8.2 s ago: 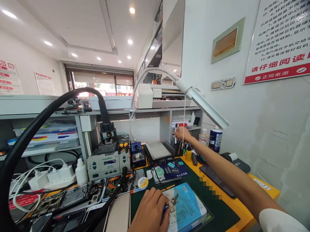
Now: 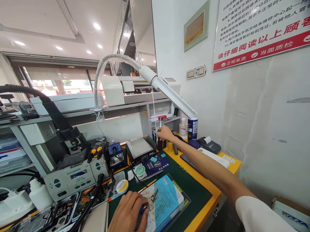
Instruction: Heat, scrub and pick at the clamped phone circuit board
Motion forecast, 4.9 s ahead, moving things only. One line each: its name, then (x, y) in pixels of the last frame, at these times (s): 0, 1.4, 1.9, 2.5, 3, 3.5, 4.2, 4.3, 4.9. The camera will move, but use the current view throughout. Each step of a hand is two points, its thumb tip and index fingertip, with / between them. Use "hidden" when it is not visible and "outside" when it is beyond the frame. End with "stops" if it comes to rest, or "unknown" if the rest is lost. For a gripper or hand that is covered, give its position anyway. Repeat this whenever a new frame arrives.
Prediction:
right hand: (155, 137)/(157, 136) (156, 130)/(157, 129) (152, 133)/(153, 132) (154, 138)/(155, 136) (154, 136)/(154, 133) (160, 171)/(159, 169) (162, 171)/(161, 171) (161, 171)/(161, 170) (154, 157)/(157, 158)

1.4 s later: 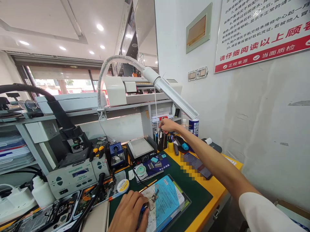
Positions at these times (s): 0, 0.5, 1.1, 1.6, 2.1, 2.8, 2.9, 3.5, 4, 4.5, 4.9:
long metal tweezers: hidden hidden hidden hidden (157, 164) (158, 167) (158, 166) (157, 159) (160, 156) (156, 167) (157, 170)
right hand: (157, 130)/(158, 129) (153, 134)/(154, 133) (155, 138)/(156, 136) (155, 136)/(156, 133) (161, 171)/(159, 169) (163, 172)/(162, 171) (162, 171)/(162, 170) (155, 157)/(158, 158) (162, 165)/(166, 165) (147, 177)/(152, 182) (150, 182)/(154, 187)

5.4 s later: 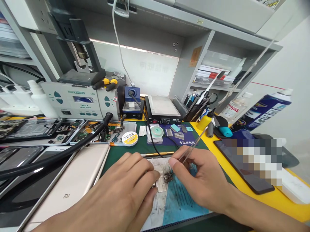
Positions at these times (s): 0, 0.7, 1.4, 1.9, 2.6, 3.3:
long metal tweezers: (189, 150) (188, 147) (190, 150) (189, 151) (191, 154) (193, 156)
left hand: (154, 185)/(159, 184) (153, 185)/(157, 187) (154, 185)/(155, 191) (154, 185)/(152, 195) (155, 187)/(156, 193) (156, 187)/(155, 193)
right hand: (172, 160)/(175, 171) (169, 153)/(185, 171) (169, 154)/(185, 172) (168, 155)/(179, 173) (173, 159)/(177, 176) (190, 148)/(181, 148)

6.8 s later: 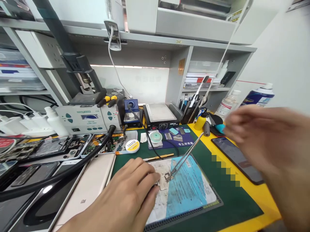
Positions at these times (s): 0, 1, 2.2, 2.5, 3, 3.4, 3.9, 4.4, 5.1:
yellow-handled precision knife: (160, 157) (160, 158) (180, 135) (177, 133) (181, 137) (181, 142) (180, 144) stops
left hand: (156, 185)/(161, 185) (158, 185)/(162, 184) (156, 184)/(162, 182) (157, 184)/(161, 183) (156, 182)/(160, 184) (157, 181)/(160, 185) (155, 184)/(155, 196) (156, 182)/(155, 193) (154, 194)/(160, 188)
right hand: (221, 111)/(220, 119) (176, 157)/(176, 157) (188, 128)/(192, 127) (175, 130)/(179, 134) (177, 140)/(179, 142) (176, 151)/(181, 152) (175, 154)/(180, 153) stops

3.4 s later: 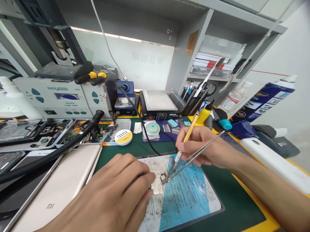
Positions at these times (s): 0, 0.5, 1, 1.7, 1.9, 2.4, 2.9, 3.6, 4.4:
yellow-handled precision knife: (186, 137) (183, 141) (179, 143) (178, 144) (178, 144) (178, 146) (179, 147) (176, 146) (173, 145)
left hand: (150, 186)/(154, 189) (147, 189)/(146, 202) (150, 188)/(147, 200) (146, 199)/(153, 191) (146, 196)/(152, 191) (147, 195)/(157, 181) (149, 194)/(158, 187) (147, 191)/(157, 191) (144, 187)/(144, 203)

